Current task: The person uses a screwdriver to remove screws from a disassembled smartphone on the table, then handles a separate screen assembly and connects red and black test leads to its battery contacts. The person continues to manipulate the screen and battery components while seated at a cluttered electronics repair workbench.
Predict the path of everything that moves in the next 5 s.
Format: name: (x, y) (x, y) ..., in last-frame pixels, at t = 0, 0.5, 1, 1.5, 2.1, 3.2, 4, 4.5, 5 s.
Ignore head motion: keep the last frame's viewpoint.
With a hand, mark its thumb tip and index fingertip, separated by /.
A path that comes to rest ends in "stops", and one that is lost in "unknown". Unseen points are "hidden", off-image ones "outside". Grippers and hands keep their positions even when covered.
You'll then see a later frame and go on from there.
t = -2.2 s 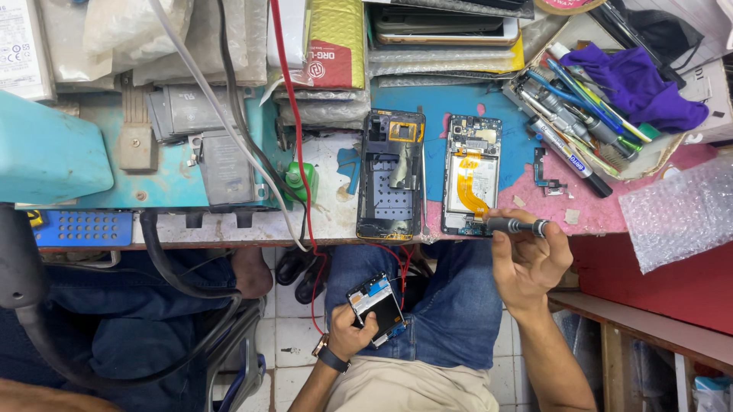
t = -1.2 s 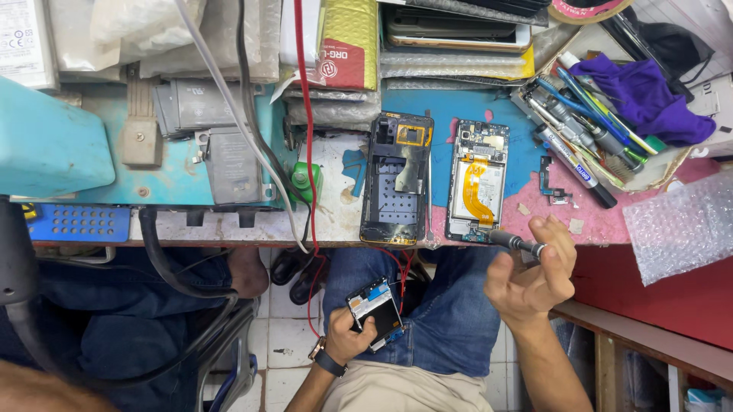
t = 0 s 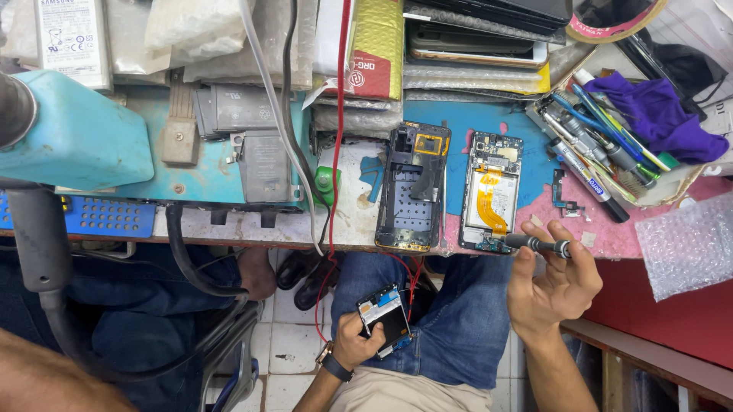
gray precision screwdriver: (530, 243) (524, 246) (520, 246) (527, 245) (539, 247) (487, 239) (488, 244) stops
right hand: (524, 248)/(572, 241) (518, 248)/(564, 245) (520, 251)/(563, 249) (545, 264)/(564, 244) (531, 253)/(586, 254) (485, 254)/(495, 239) (479, 255)/(495, 243) (480, 251)/(494, 239) (481, 257)/(495, 238)

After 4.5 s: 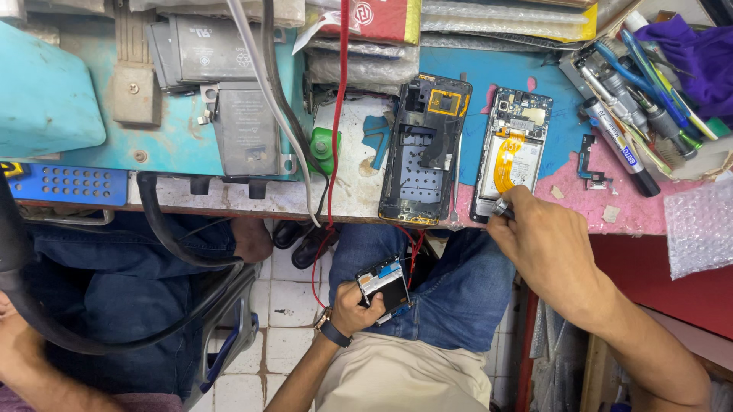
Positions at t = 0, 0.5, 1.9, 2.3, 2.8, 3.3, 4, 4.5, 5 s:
gray precision screwdriver: (504, 208) (507, 213) (532, 219) (506, 229) (506, 217) (524, 217) (512, 240) (532, 231) (598, 175)
right hand: (493, 219)/(510, 206) (493, 225)/(511, 205) (517, 222)/(522, 206) (504, 236)/(505, 215) (499, 227)/(511, 212) (511, 222)/(513, 207) (526, 236)/(492, 208) (519, 221)/(525, 214) (587, 153)/(595, 154)

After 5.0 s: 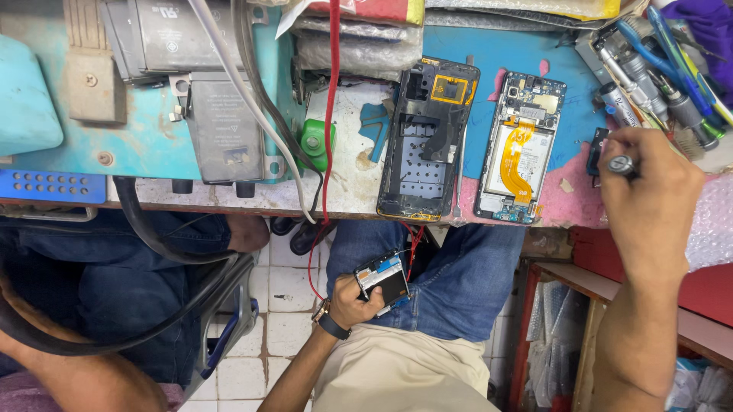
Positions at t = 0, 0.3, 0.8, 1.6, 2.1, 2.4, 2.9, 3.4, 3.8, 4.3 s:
gray precision screwdriver: (620, 166) (641, 185) (646, 181) stops
phone screen assembly with blue circuit board: (384, 284) (380, 281) (380, 276) (379, 280) (379, 283) (407, 304) (451, 274) (447, 273) (445, 273) (423, 273)
left hand: (379, 286)/(379, 278) (375, 283)/(377, 269) (375, 281)/(376, 273) (374, 282)/(376, 273) (373, 287)/(376, 275) (398, 311)/(402, 296) (443, 274)/(435, 231) (440, 272)/(429, 233) (429, 271)/(423, 227) (415, 288)/(388, 236)
right hand: (609, 141)/(617, 143) (621, 180)/(645, 165) (556, 214)/(573, 199) (510, 232)/(526, 192) (518, 209)/(523, 203) (544, 236)/(554, 235) (482, 323)/(492, 318) (469, 324)/(471, 320) (499, 366)/(507, 322) (468, 326)/(493, 302)

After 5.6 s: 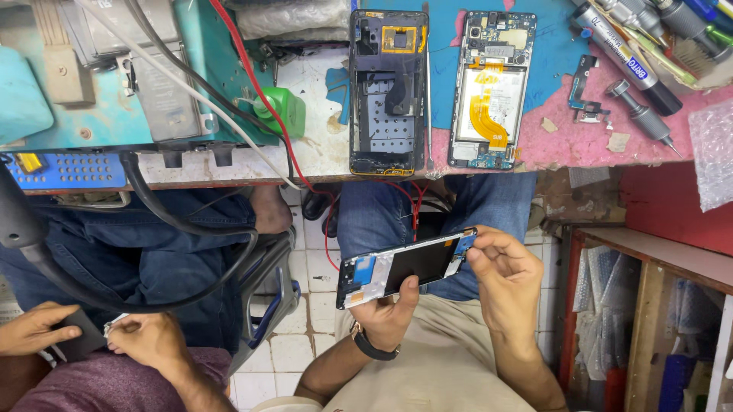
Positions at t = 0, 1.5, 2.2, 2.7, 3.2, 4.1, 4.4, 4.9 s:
phone screen assembly with blue circuit board: (407, 267) (418, 283) (399, 255) (395, 255) (398, 269) (400, 272) (402, 277) (415, 286)
left hand: (414, 281)/(395, 264) (427, 287)/(413, 272) (405, 267)/(359, 251) (397, 269)/(351, 242) (398, 281)/(348, 255) (399, 291)/(354, 256) (398, 294)/(370, 250) (401, 300)/(373, 250)
right hand: (470, 253)/(476, 241) (477, 244)/(480, 239) (469, 244)/(472, 237) (466, 259)/(473, 253) (471, 275)/(482, 272) (483, 280)/(484, 280) (478, 285)/(469, 285) (484, 303)/(518, 273)

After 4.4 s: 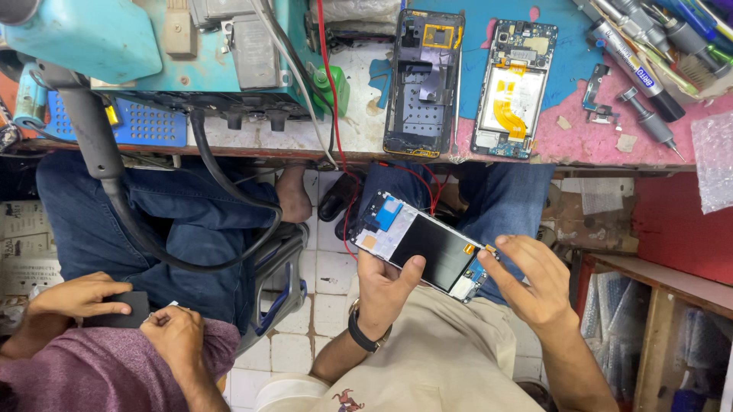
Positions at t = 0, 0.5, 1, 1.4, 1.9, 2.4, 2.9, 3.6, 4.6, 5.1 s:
phone screen assembly with blue circuit board: (423, 246) (434, 254) (425, 261) (446, 247) (462, 241) (468, 242) (466, 240) (462, 240) stops
left hand: (418, 261)/(395, 223) (421, 260)/(398, 221) (417, 274)/(409, 248) (451, 301)/(451, 292) (480, 288)/(484, 270) (477, 286)/(477, 274) (474, 285)/(474, 272) (472, 285)/(471, 272) (470, 281)/(470, 268) (468, 279)/(467, 272)
right hand: (491, 259)/(484, 252) (497, 276)/(530, 248) (476, 288)/(482, 259) (478, 292)/(501, 262) (474, 290)/(500, 266) (468, 297)/(493, 272) (467, 297)/(489, 272) (464, 295)/(487, 272) stops

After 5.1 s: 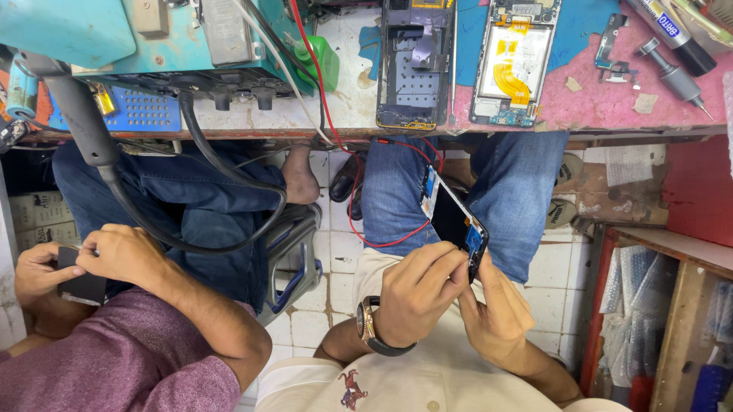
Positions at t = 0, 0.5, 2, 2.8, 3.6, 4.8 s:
phone screen assembly with blue circuit board: (454, 220) (456, 224) (441, 265) (447, 242) (459, 239) (458, 235)
left hand: (463, 259)/(460, 252) (463, 262)/(463, 247) (417, 220)/(414, 212) (464, 260)/(457, 242) (460, 259)/(458, 244) (455, 256)/(454, 244)

